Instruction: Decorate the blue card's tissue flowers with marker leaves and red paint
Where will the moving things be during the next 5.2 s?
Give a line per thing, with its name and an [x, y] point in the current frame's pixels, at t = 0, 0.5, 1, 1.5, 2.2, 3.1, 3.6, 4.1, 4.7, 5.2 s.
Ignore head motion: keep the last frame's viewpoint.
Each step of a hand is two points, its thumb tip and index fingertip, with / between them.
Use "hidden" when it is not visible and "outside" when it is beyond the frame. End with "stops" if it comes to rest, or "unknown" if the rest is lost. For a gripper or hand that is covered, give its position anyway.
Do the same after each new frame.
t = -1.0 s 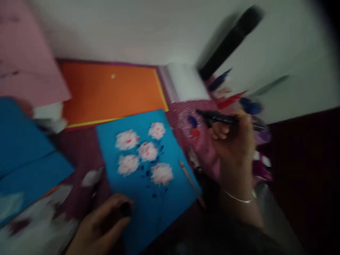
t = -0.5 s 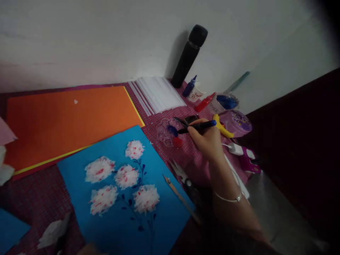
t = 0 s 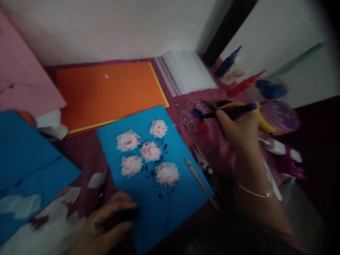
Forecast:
black brush marker with blue end: [231, 110] [199, 139] [194, 138] [194, 138] [194, 139] [216, 123] [231, 112] [227, 112] [190, 136] [184, 137]
black marker cap: [124, 215] [125, 218] [127, 219] [127, 218] [127, 219] [127, 218] [127, 216] [127, 214] [131, 220] [131, 219]
right hand: [215, 113]/[218, 111] [186, 141]/[185, 144] [181, 139]/[183, 144] unknown

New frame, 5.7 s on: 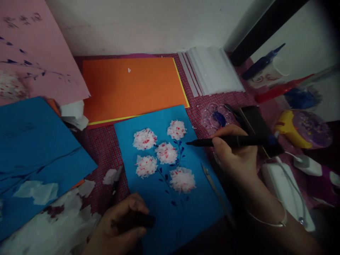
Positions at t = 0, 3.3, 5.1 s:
black brush marker with blue end: hidden [262, 132] [276, 120]

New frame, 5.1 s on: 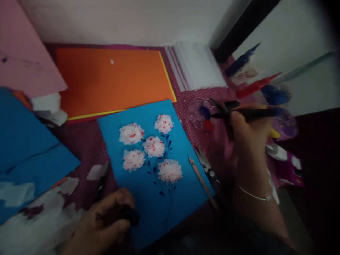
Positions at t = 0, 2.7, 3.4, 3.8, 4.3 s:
black brush marker with blue end: [247, 113] hidden hidden hidden outside
black marker cap: [130, 215] [128, 212] outside outside outside
left hand: [129, 222]/[127, 216] [136, 220]/[132, 211] outside outside outside

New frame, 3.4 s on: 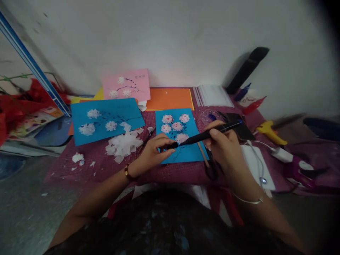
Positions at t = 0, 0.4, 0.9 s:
black brush marker with blue end: [210, 132] [220, 142] [198, 146]
black marker cap: [171, 145] [178, 153] [176, 152]
left hand: [175, 149]/[177, 145] [182, 156]/[184, 154] [180, 153]/[181, 153]
right hand: [209, 129]/[207, 130] [219, 139]/[217, 139] [199, 142]/[198, 146]

